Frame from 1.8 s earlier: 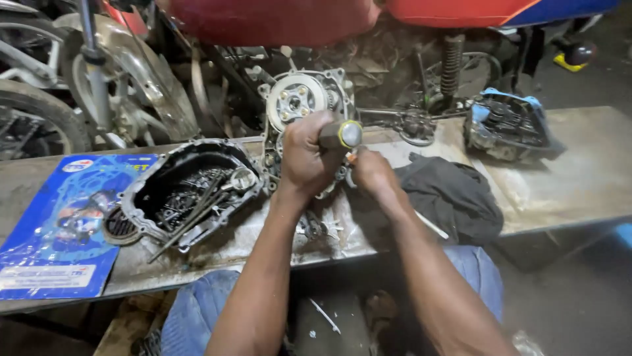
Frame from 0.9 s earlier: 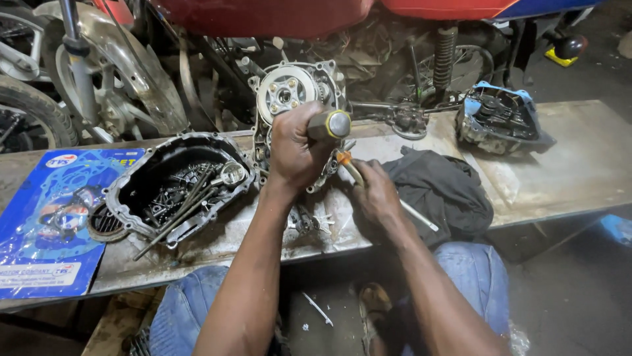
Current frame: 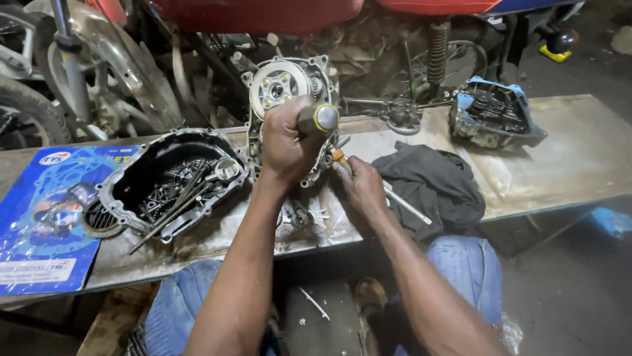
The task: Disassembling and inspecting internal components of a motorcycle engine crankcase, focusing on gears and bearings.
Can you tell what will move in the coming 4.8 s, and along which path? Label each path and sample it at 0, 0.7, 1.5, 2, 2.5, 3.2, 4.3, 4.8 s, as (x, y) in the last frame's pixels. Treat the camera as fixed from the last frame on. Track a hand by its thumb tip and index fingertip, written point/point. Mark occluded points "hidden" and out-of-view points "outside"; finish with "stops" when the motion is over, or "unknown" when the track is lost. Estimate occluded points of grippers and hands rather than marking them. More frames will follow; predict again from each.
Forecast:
dark-handled screwdriver with yellow cap ring: (312, 121) (307, 117) (305, 115) (311, 117) (293, 113) (362, 150) (279, 39) (299, 40)
orange-handled pliers: (343, 163) (354, 190) (344, 159) (342, 167) (345, 179) stops
L-shaped steel socket wrench: (392, 195) (392, 195) (392, 195) (392, 195) (362, 177) (397, 121) (364, 64) outside
left hand: (334, 116)/(311, 129) (329, 115)/(309, 128) (328, 113)/(308, 126) (332, 112)/(315, 126) (322, 102)/(301, 125) (356, 154)/(353, 144) (283, 43)/(291, 24) (312, 51)/(313, 50)
right hand: (334, 166)/(346, 174) (365, 201)/(383, 193) (352, 173)/(362, 171) (343, 164)/(354, 181) (374, 168)/(380, 167) (398, 159)/(399, 156) (401, 123)/(374, 135) (392, 41)/(389, 75)

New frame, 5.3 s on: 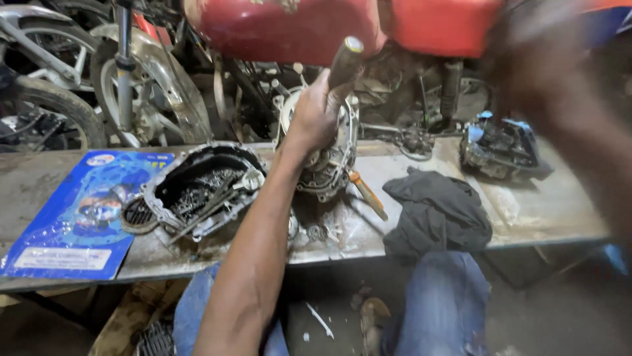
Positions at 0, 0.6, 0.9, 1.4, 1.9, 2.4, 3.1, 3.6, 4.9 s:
dark-handled screwdriver with yellow cap ring: (340, 74) (338, 66) (325, 61) (320, 62) (327, 71) (296, 67) (286, 52) (286, 71) (298, 71)
L-shaped steel socket wrench: (411, 53) (465, 59) (421, 49) (356, 32) (379, 53) (423, 57) hidden hidden hidden
left hand: (348, 81)/(347, 74) (342, 82)/(348, 74) (335, 79)/(341, 69) (340, 80)/(343, 81) (348, 87)/(346, 84) (321, 79)/(331, 65) (316, 68)/(326, 60) (313, 75)/(322, 61) (321, 79)/(323, 66)
right hand: (465, 45)/(474, 70) (473, 69)/(455, 105) (433, 67)/(422, 86) (387, 50)/(413, 91) (417, 54)/(439, 97) (453, 61)/(454, 105) (423, 10)/(425, 38) (535, 11)/(525, 25) (518, 22)/(517, 40)

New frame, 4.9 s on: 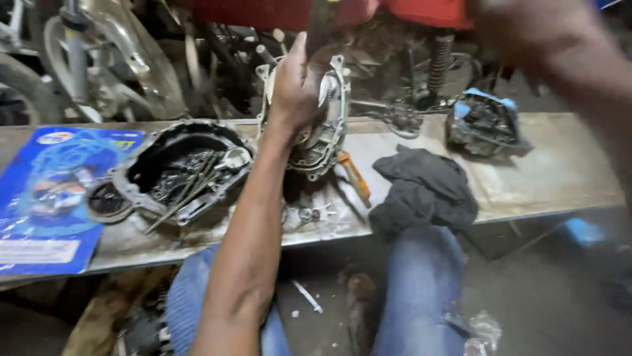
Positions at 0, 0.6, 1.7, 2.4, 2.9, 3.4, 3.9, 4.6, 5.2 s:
dark-handled screwdriver with yellow cap ring: (318, 35) (248, 134) (267, 129) (309, 130) (374, 154) (361, 180) stops
L-shaped steel socket wrench: hidden (360, 96) (308, 93) (390, 142) (386, 176) stops
crankcase cover holding bolts and small parts: (185, 171) (185, 171) (185, 171) (185, 171) (185, 171) (185, 171) (185, 171) (185, 171) (199, 174)
left hand: (327, 48)/(328, 34) (269, 131)/(267, 143) (284, 131)/(292, 142) (338, 152)/(327, 162) (386, 166)/(381, 161) (355, 180)/(349, 182) (210, 181)/(195, 176) (258, 165)/(261, 165) (164, 152)/(147, 152)
right hand: outside/(554, 9) (324, 129)/(336, 132) (309, 127)/(311, 140) (391, 153)/(395, 154) (423, 143)/(423, 144) (382, 143)/(383, 142) (340, 157)/(338, 163) (316, 206)/(309, 200) (229, 219)/(220, 209)

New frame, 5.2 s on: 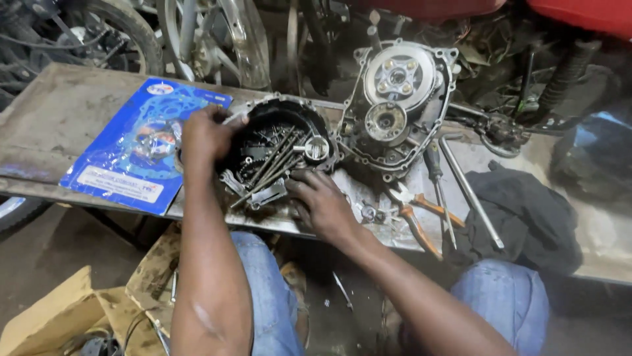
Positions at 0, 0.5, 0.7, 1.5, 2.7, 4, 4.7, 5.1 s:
crankcase cover holding bolts and small parts: (275, 150) (269, 163) (269, 163) (271, 162) (262, 161) (267, 158) (258, 158) (260, 159)
left hand: (244, 122)/(229, 119) (237, 106)/(240, 123) (238, 108)/(238, 124) (240, 106)/(241, 124) (242, 105)/(237, 123) (242, 102)/(239, 119) stops
right hand: (293, 201)/(287, 189) (276, 212)/(272, 211) (266, 175)/(265, 159) (257, 188)/(253, 166) (316, 153)/(294, 160) (271, 161)/(259, 162) (322, 159)/(315, 161) (287, 156)/(285, 157)

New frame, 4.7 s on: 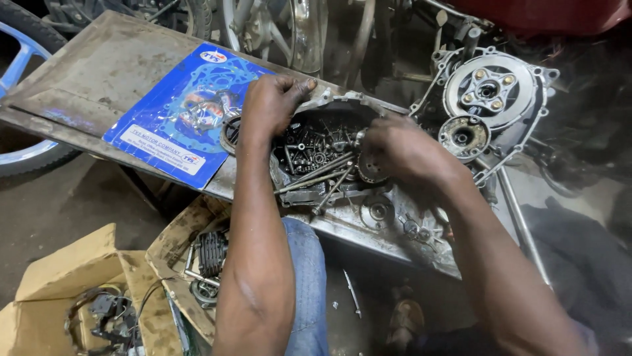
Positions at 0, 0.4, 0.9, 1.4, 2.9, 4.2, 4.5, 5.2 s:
crankcase cover holding bolts and small parts: (326, 150) (326, 151) (331, 152) (334, 142) (393, 145) stops
small steel bearing: hidden hidden hidden (387, 129) (535, 111) (420, 153) (428, 147) (415, 149)
left hand: (315, 85)/(307, 103) (311, 85)/(304, 102) (316, 83)/(308, 101) (315, 91)/(312, 93) (482, 103)/(469, 99) (342, 64)/(433, 32) (363, 67)/(449, 45) (391, 76)/(475, 56)
right hand: (382, 161)/(374, 162) (342, 150)/(339, 151) (320, 152)/(320, 151) (382, 136)/(387, 117) (532, 114)/(603, 65) (422, 165)/(436, 112) (428, 159)/(446, 109) (408, 155)/(433, 104)

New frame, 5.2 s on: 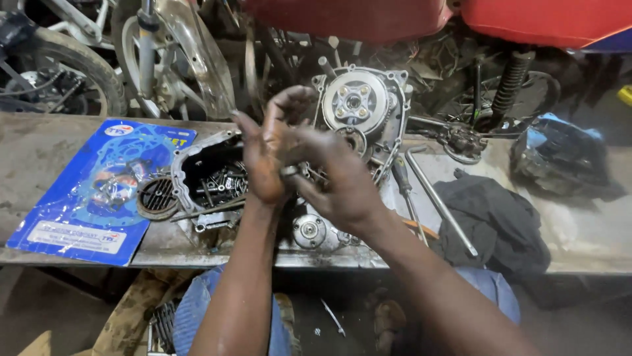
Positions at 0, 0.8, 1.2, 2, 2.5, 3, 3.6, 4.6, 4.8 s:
small steel bearing: (289, 171) (345, 140) (350, 139) (352, 139) (350, 140) (352, 138) hidden (326, 215) hidden
left hand: (229, 121)/(305, 84) (343, 133)/(362, 143) (338, 128)/(357, 154) (343, 124)/(370, 125) (340, 125)/(367, 127) (342, 122)/(371, 127) (353, 228)/(336, 226) (255, 195)/(259, 198) (254, 182)/(251, 175)
right hand: (289, 177)/(286, 130) (346, 148)/(355, 94) (350, 146)/(363, 90) (349, 148)/(365, 88) (348, 148)/(364, 91) (346, 146)/(365, 90) (439, 99)/(457, 63) (357, 138)/(349, 115) (293, 189)/(289, 165)

